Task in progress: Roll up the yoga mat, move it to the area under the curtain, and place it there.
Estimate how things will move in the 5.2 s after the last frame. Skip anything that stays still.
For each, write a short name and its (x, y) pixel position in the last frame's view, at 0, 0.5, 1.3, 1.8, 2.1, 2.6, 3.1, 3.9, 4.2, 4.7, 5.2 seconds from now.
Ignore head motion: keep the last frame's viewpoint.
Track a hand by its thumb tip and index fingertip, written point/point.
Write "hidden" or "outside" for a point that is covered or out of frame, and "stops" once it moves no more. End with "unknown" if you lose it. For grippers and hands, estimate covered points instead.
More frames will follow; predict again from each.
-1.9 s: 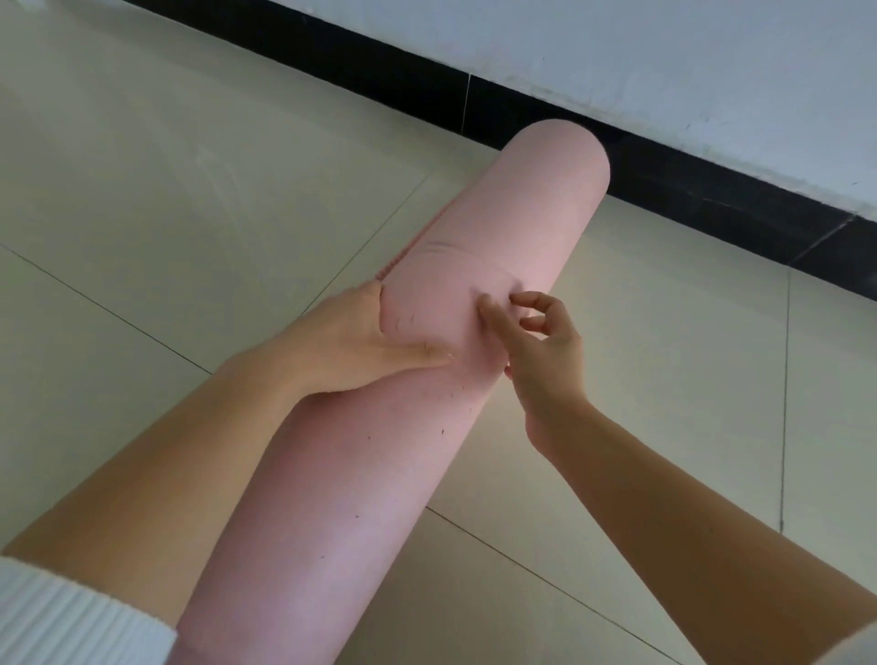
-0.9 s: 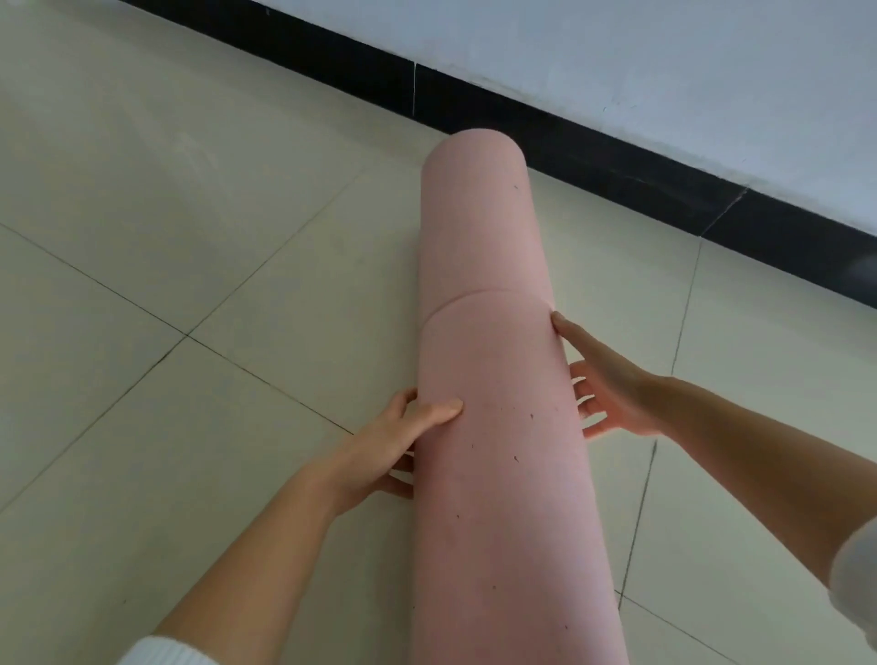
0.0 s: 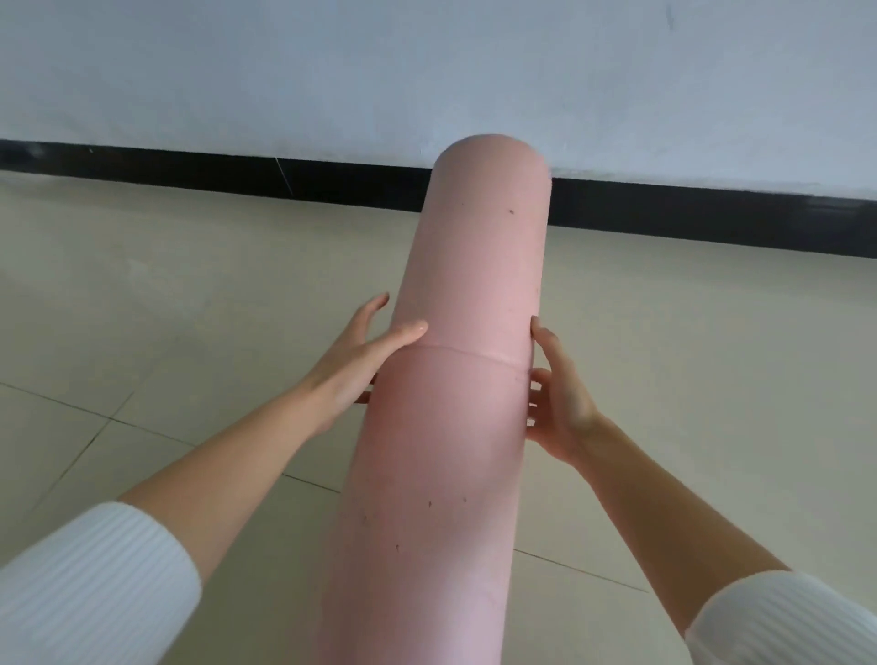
pink yoga mat: (452, 404) (527, 212) (586, 170) (540, 263) (556, 278) outside hidden hidden hidden hidden hidden
left hand: (420, 315)/(394, 283) outside unknown
right hand: (525, 328)/(496, 377) (739, 1)/outside unknown

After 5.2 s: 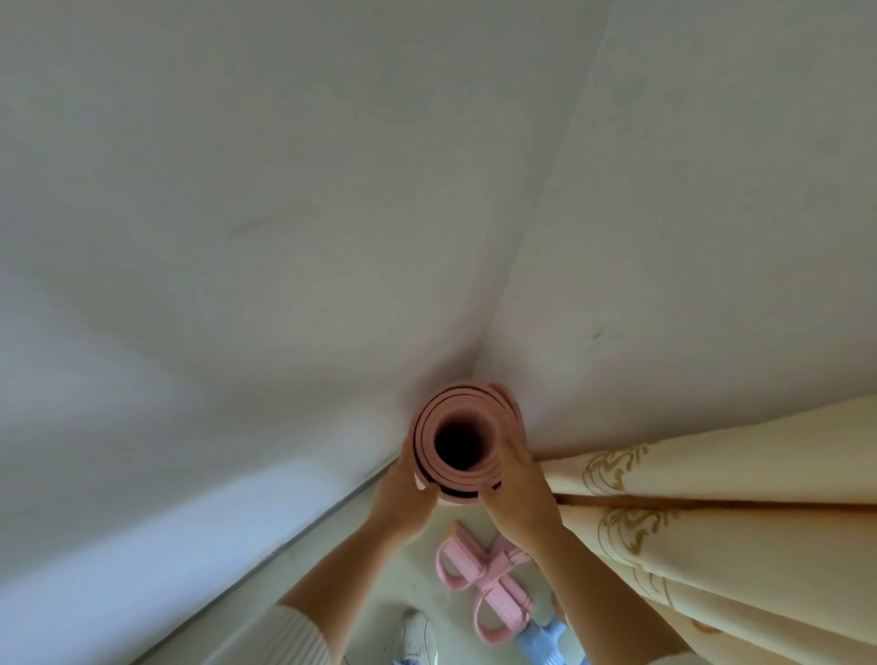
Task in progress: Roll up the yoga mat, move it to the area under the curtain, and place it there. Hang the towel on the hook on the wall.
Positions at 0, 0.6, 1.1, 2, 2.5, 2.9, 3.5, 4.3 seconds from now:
left hand: (444, 466)/(427, 426) (308, 603)/(295, 540) outside unknown
right hand: (479, 471)/(483, 408) (378, 556)/(395, 505) outside unknown

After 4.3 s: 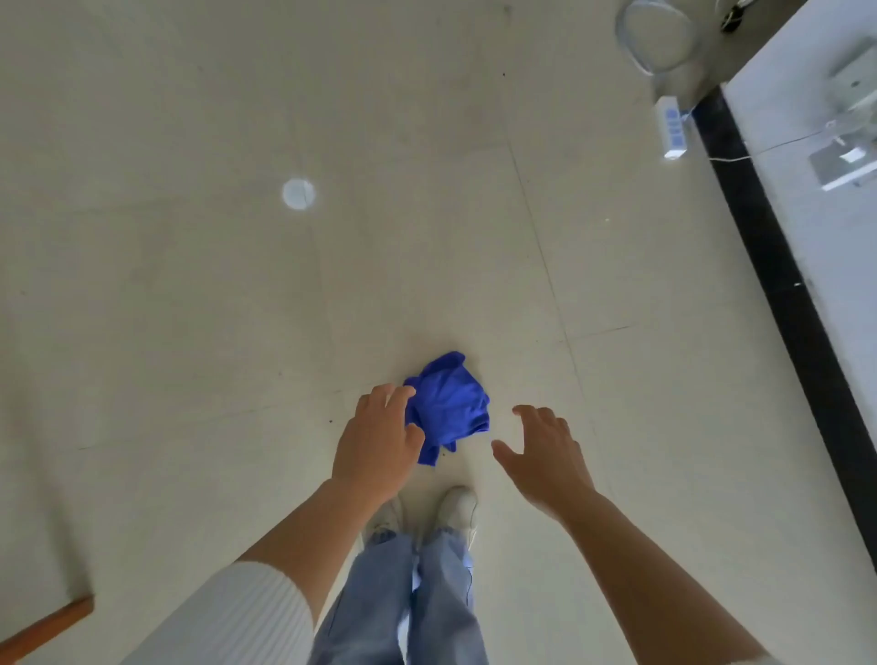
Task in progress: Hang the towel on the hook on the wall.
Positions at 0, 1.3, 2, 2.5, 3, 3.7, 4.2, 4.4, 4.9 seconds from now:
blue towel: (447, 404) (465, 409) (829, 609) hidden hidden hidden hidden hidden hidden
left hand: (411, 416)/(409, 377) (444, 410)/(453, 410) outside unknown
right hand: (497, 436)/(511, 408) (496, 399)/(489, 395) outside unknown

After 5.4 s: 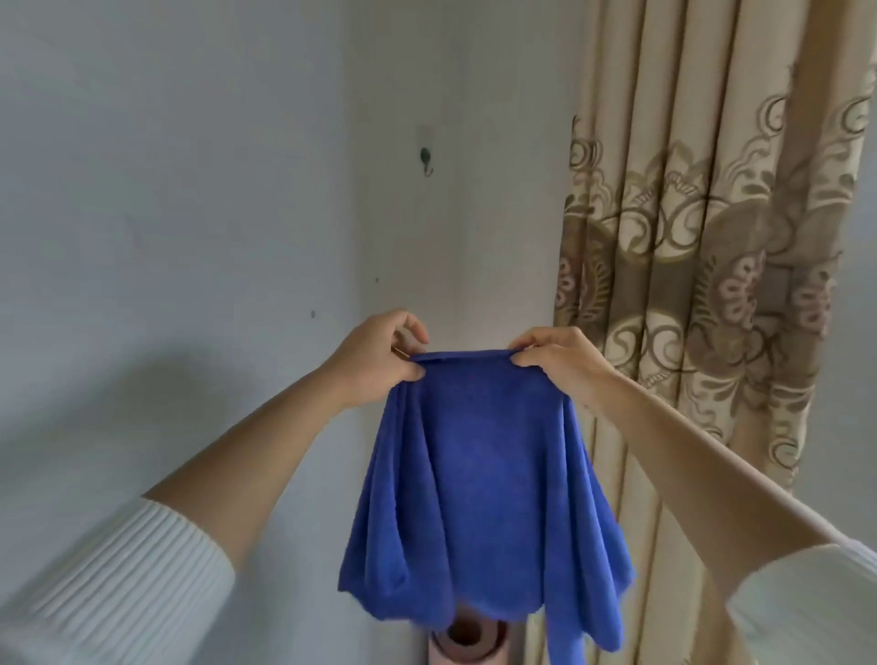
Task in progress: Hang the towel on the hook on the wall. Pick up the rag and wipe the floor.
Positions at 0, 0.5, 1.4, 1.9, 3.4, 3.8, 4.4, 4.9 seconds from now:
blue towel: (482, 487) (458, 306) (435, 283) (450, 290) hidden hidden hidden hidden
left hand: (418, 373)/(426, 349) (412, 206)/(440, 198) (421, 233)/(426, 213) (379, 263)/(367, 242) unknown
right hand: (519, 358)/(503, 356) (488, 205)/(473, 209) (443, 200)/(431, 189) (413, 226)/(412, 213) unknown

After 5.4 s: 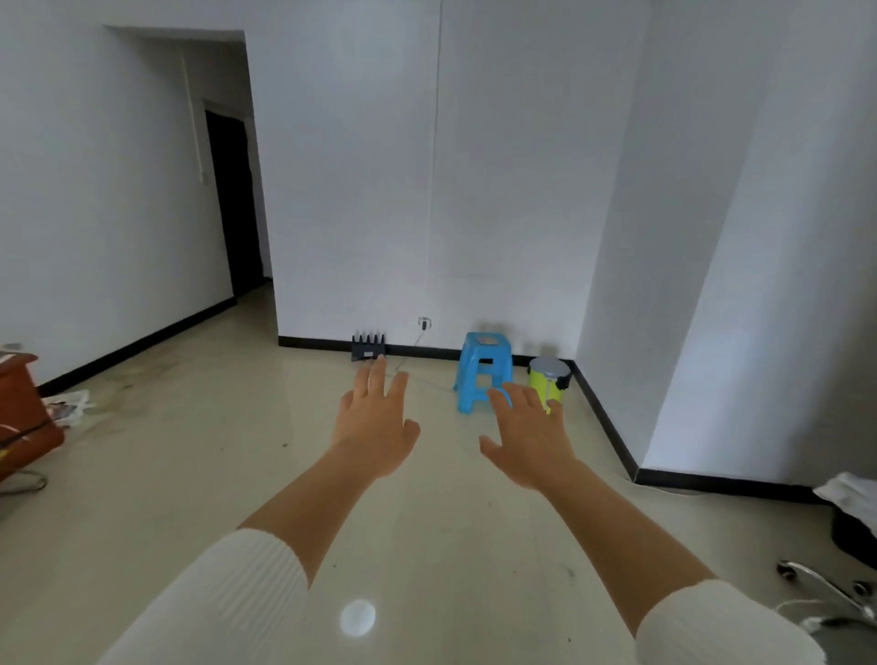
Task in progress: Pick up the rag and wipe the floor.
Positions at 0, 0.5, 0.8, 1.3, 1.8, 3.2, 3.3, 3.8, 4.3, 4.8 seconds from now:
small grey rag: (486, 340) (486, 340) (486, 340) (486, 340) (486, 340) (486, 334) (486, 329) (471, 312) (446, 329) (434, 377)
left hand: (410, 412)/(400, 362) (471, 313)/(462, 293) (476, 292)/(468, 278) (478, 279)/(473, 272) (485, 297)/(479, 294) (482, 337)/(477, 336) (482, 331)/(475, 330) (466, 309)/(455, 307) (451, 330)/(437, 328) (455, 379)/(443, 380)
right hand: (481, 431)/(491, 387) (504, 329)/(509, 309) (501, 309)/(506, 297) (500, 287)/(505, 281) (508, 297)/(511, 296) (486, 330)/(487, 329) (486, 325)/(487, 322) (468, 305)/(471, 304) (445, 323)/(448, 315) (437, 362)/(436, 361)

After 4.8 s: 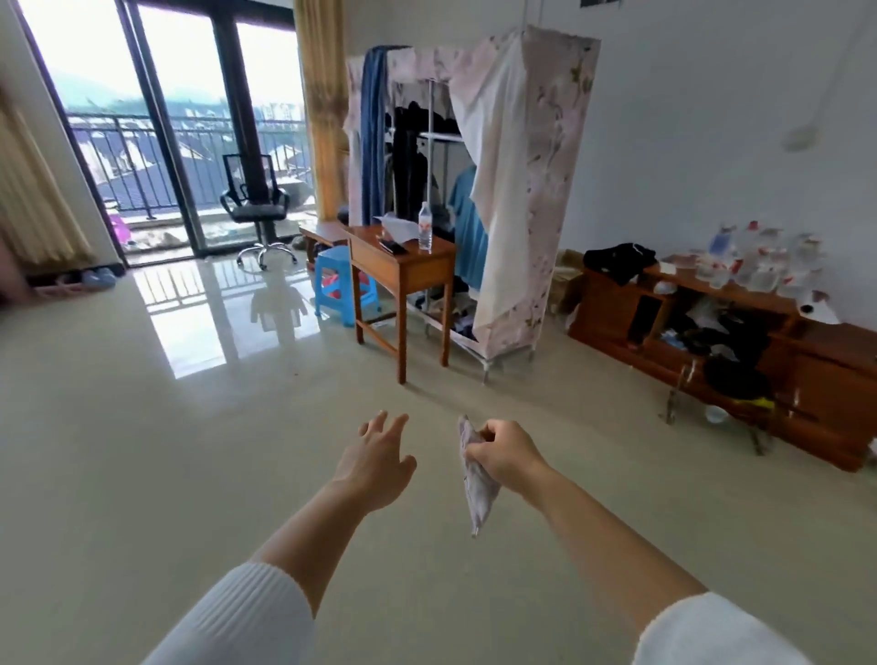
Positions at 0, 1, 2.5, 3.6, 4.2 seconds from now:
small grey rag: (476, 480) (259, 248) (131, 195) (68, 210) (62, 268)
left hand: (412, 451)/(403, 405) (223, 239)/(213, 225) (92, 187)/(83, 183) (46, 216)/(35, 218) (62, 277)/(52, 280)
right hand: (468, 449)/(474, 452) (252, 229)/(253, 231) (129, 185)/(128, 187) (65, 206)/(68, 205) (58, 266)/(63, 264)

